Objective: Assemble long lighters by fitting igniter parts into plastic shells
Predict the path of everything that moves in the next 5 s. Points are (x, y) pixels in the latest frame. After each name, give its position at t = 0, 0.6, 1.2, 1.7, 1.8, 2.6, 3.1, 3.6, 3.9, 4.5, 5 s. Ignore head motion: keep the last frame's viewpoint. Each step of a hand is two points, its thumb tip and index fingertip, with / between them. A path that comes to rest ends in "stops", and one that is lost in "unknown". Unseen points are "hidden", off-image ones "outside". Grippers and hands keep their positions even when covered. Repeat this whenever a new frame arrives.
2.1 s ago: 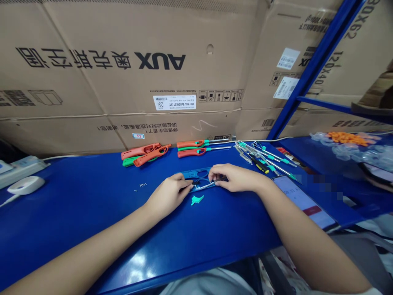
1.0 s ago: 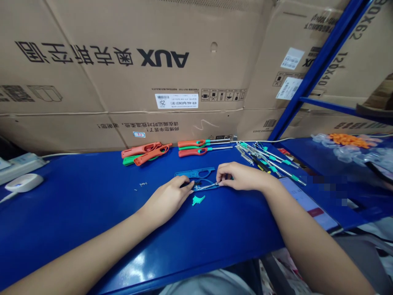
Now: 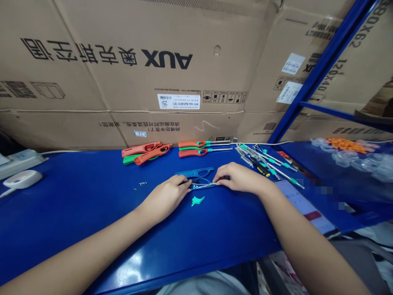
teal plastic trigger: (197, 201) (197, 201) (197, 201) (197, 201) (196, 201) (198, 186) (205, 182) (203, 186) (202, 188) stops
left hand: (191, 190)/(194, 185) (191, 189)/(194, 186) (193, 192)/(199, 187) (198, 206)/(203, 201) (197, 205)/(202, 201) (195, 192)/(197, 183) (192, 192)/(199, 186) (193, 194)/(199, 187) (192, 196)/(199, 188) (191, 197)/(198, 189) (191, 197)/(198, 186)
right hand: (218, 183)/(213, 187) (215, 184)/(215, 187) (211, 188)/(211, 182) (209, 190)/(209, 188) (209, 192)/(210, 191) (204, 183)/(205, 186) (210, 181)/(210, 183) (210, 186)/(208, 189) (209, 186)/(208, 189) (207, 188)/(208, 193) (207, 190)/(207, 193)

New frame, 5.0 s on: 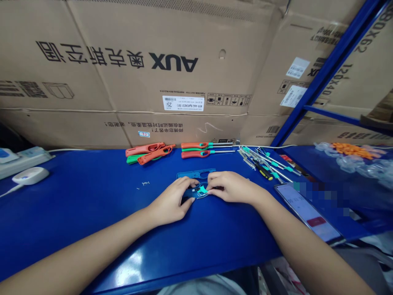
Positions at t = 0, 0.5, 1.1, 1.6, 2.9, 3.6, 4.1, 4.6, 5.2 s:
clear lighter fuel tank: hidden hidden hidden hidden hidden hidden (245, 157) (217, 163) (190, 181)
left hand: (193, 198)/(200, 187) (199, 196)/(201, 191) (196, 194)/(197, 194) (193, 193)/(196, 188) (194, 196)/(202, 196) (194, 197)/(203, 198) (196, 195)/(204, 196) (197, 191)/(204, 183) (193, 180)/(195, 180)
right hand: (209, 192)/(208, 194) (205, 193)/(205, 193) (206, 194)/(197, 185) (210, 193)/(205, 184) (210, 191)/(210, 194) (213, 194)/(210, 195) (245, 163)/(246, 160) (219, 167)/(218, 165) (203, 198)/(202, 186)

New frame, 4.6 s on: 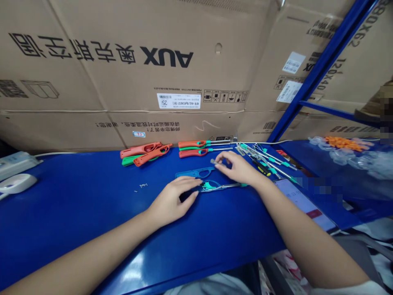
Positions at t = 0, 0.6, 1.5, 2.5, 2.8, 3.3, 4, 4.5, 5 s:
clear lighter fuel tank: (216, 163) (189, 182) (189, 185) (191, 183) (191, 184) stops
left hand: (197, 192)/(204, 184) (192, 182)/(195, 181) (194, 187)/(195, 184) (193, 185)/(199, 181) (195, 186)/(200, 182) stops
right hand: (218, 167)/(217, 165) (204, 199)/(202, 187) (205, 194)/(207, 191) (207, 188)/(204, 186) (206, 185)/(203, 185) stops

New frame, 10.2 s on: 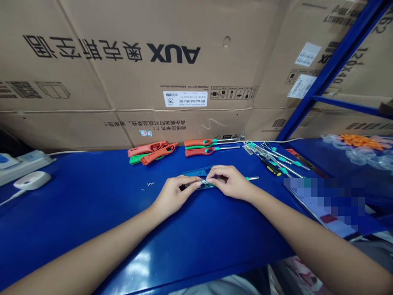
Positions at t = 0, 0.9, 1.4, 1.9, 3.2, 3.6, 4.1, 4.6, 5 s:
blue plastic shell cover half: (200, 173) (200, 173) (200, 173) (200, 173) (200, 173) (200, 173) (203, 172) (206, 167) (209, 182)
clear lighter fuel tank: (198, 183) (199, 184) (199, 183) (199, 184) (199, 188) (198, 188) (201, 187) (198, 191) hidden
left hand: (201, 184)/(206, 183) (202, 184)/(206, 183) (202, 184)/(205, 183) (201, 185)/(205, 183) (198, 189)/(203, 190) (198, 191)/(201, 187) (198, 191)/(204, 185) (195, 182)/(199, 166) (201, 191)/(204, 180)
right hand: (207, 180)/(208, 185) (210, 184)/(208, 184) (210, 181)/(210, 183) (210, 182)/(209, 185) (207, 183)/(208, 181) (222, 175)/(219, 176) (225, 178)/(217, 177) (221, 169)/(222, 169) (220, 185)/(212, 174)

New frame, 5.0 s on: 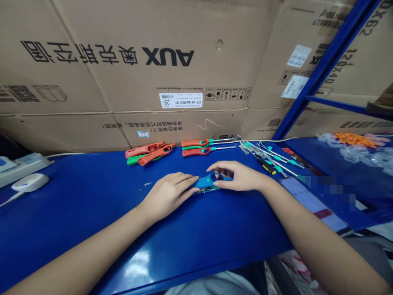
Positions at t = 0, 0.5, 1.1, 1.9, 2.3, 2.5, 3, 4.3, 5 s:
blue lighter body with metal nozzle: (207, 188) (205, 190) (204, 188) (200, 178) (200, 176) (198, 180) (199, 187) (196, 179) (196, 181)
blue plastic shell cover half: (205, 181) (205, 187) (203, 186) (199, 176) (199, 175) (197, 178) (198, 185) (194, 176) (195, 178)
teal plastic trigger: (211, 184) (212, 184) (209, 184) (207, 178) (206, 175) hidden hidden (199, 179) (200, 181)
left hand: (197, 190)/(200, 180) (197, 194)/(201, 186) (194, 195)/(196, 186) (190, 185)/(191, 180) (192, 178)/(190, 187) (190, 177)/(195, 187) (197, 191)/(198, 190) (194, 184)/(189, 191) (194, 186)/(188, 192)
right hand: (215, 183)/(208, 174) (214, 192)/(206, 184) (210, 191)/(204, 182) (212, 179)/(208, 174) (212, 176)/(207, 168) (208, 182)/(202, 174) (205, 190)/(201, 187) (211, 178)/(210, 179) (210, 181)/(208, 182)

